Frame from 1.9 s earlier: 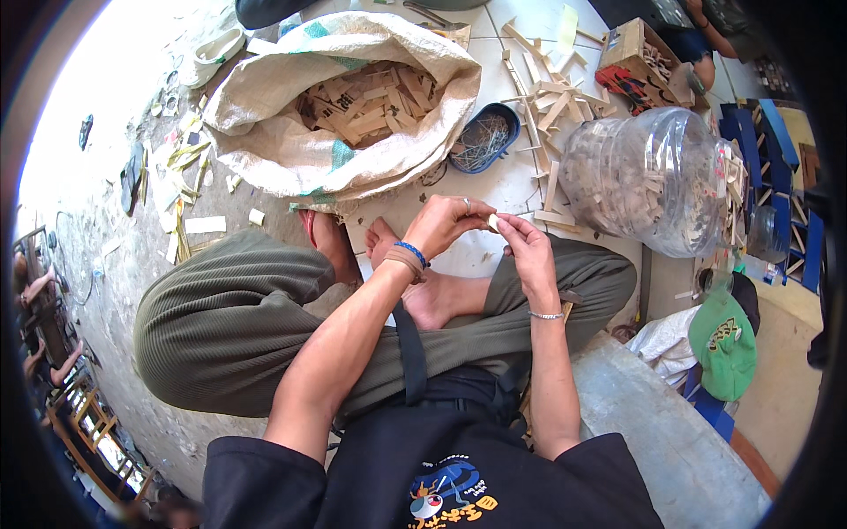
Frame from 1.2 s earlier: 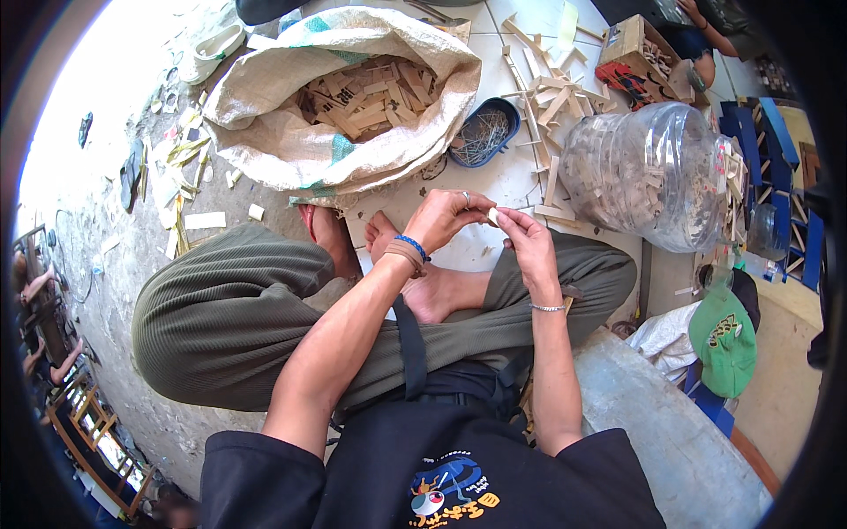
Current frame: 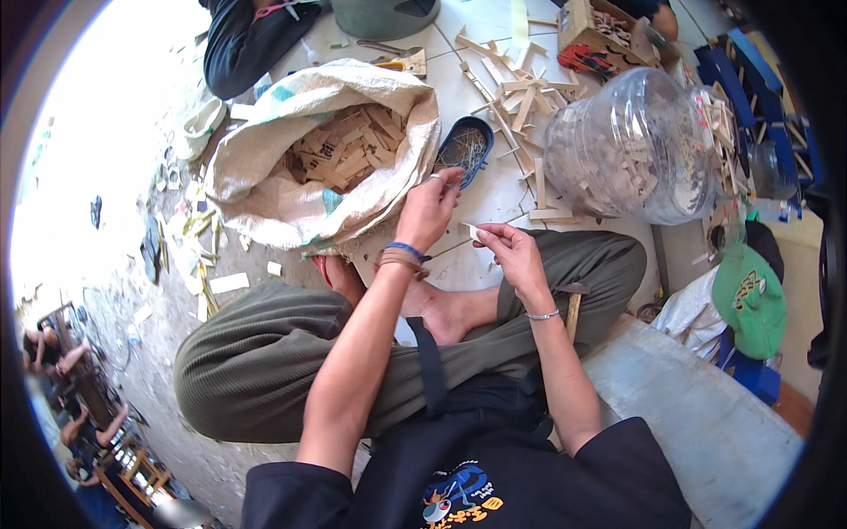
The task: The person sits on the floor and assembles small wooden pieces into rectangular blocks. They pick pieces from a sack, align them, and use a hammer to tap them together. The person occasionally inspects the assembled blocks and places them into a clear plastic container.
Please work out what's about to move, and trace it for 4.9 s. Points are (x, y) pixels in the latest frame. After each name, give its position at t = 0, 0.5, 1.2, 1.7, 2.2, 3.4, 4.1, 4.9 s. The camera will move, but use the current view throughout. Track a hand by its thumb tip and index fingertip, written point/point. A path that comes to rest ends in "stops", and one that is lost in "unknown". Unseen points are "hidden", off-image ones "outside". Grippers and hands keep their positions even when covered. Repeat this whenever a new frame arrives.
left hand: (455, 194)/(459, 173) (455, 159)/(456, 162) (459, 169)/(461, 158) (453, 153)/(450, 140) (453, 156)/(454, 148) (452, 151)/(451, 151) (474, 170)/(473, 163) (459, 224)/(455, 218)

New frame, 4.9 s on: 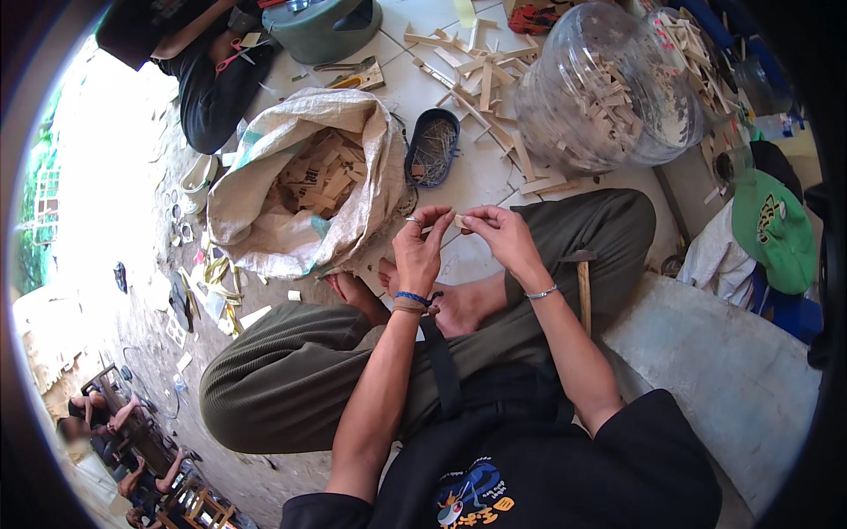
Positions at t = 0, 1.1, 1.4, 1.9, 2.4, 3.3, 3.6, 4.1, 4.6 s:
right hand: (467, 218)/(464, 217) (466, 217)/(464, 216) (466, 216)/(462, 216) (456, 232)/(453, 206) (451, 228)/(448, 211) (452, 233)/(449, 209) (453, 232)/(450, 210) (503, 253)/(510, 220) (573, 294)/(584, 283)

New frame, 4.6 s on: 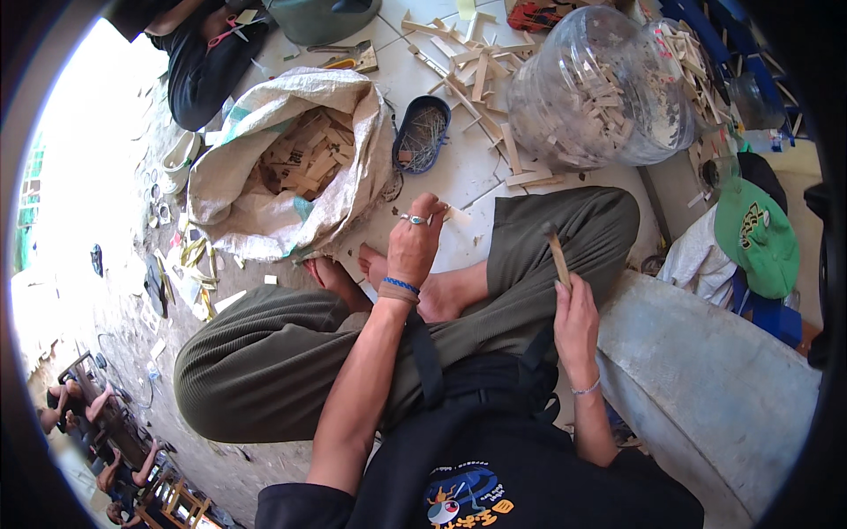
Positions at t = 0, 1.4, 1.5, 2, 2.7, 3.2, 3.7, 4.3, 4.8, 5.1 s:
hammer with wooden handle: (564, 275) (486, 236) (490, 233) (488, 235) (497, 229) stops
left hand: (441, 213)/(432, 197) (448, 208)/(436, 199) (447, 208)/(435, 199) (446, 208)/(436, 202) (442, 205)/(434, 192) (450, 213)/(443, 185) (451, 210)/(448, 193) stops
right hand: (556, 286)/(567, 276) (490, 249)/(491, 212) (490, 248)/(488, 210) (490, 251)/(488, 213) (459, 202)/(469, 208) stops

